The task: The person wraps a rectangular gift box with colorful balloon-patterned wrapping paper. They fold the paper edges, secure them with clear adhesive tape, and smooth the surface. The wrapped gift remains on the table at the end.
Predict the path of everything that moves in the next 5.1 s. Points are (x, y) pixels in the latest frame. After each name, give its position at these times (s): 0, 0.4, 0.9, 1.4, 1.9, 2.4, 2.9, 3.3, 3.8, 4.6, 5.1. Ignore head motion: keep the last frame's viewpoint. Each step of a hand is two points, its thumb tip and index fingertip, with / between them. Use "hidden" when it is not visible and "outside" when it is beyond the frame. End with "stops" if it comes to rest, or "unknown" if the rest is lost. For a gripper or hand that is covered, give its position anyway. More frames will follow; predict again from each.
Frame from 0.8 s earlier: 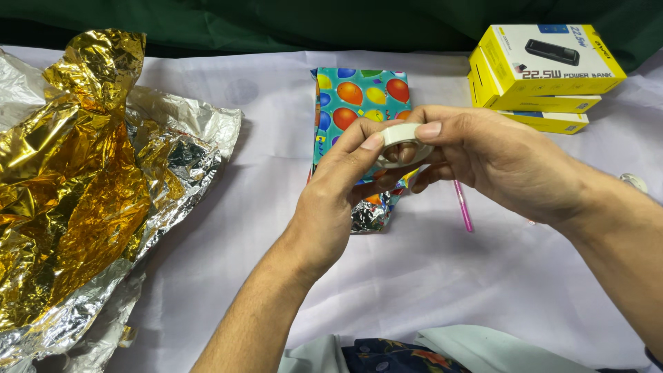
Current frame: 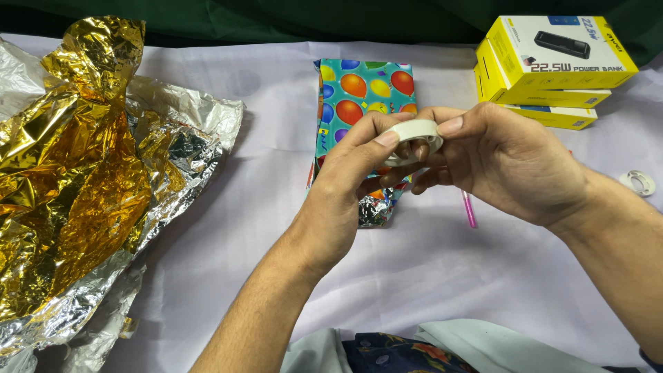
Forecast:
left hand: (385, 131)/(421, 134) (396, 136)/(419, 148) (377, 124)/(417, 137) (378, 127)/(418, 144) (378, 125)/(420, 142) (387, 126)/(425, 128) (384, 124)/(418, 136) (396, 121)/(424, 136) (386, 120)/(421, 117) (393, 122)/(421, 132) (380, 113)/(429, 121)
right hand: (450, 121)/(396, 145) (446, 122)/(396, 154) (445, 118)/(385, 142) (447, 107)/(421, 157) (455, 116)/(399, 152) (465, 108)/(424, 153) (456, 111)/(422, 158) (464, 117)/(422, 162) (467, 114)/(422, 156) (430, 131)/(389, 159) (452, 119)/(430, 158)

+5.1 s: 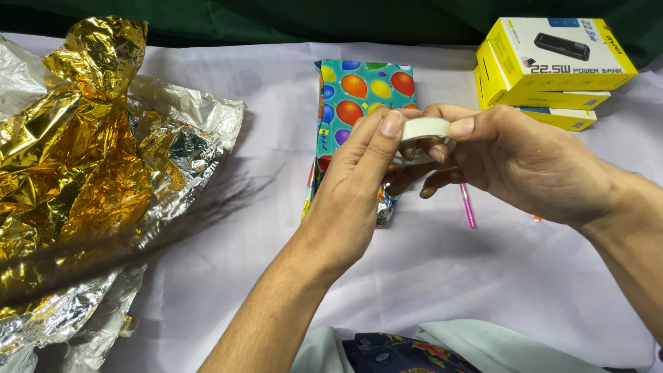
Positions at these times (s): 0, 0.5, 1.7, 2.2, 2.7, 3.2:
small roll of clear adhesive tape: (420, 140) (395, 123) (390, 116) (392, 122) (396, 119) (391, 123)
left hand: (385, 114)/(432, 122) (384, 115)/(404, 134) (412, 129)/(403, 136) (421, 133)/(406, 137) (418, 128)/(406, 139) (424, 134)/(404, 138)
right hand: (457, 121)/(433, 160) (426, 118)/(420, 81) (425, 110)/(418, 102) (429, 115)/(417, 110) (431, 106)/(420, 104) (429, 119)/(418, 114)

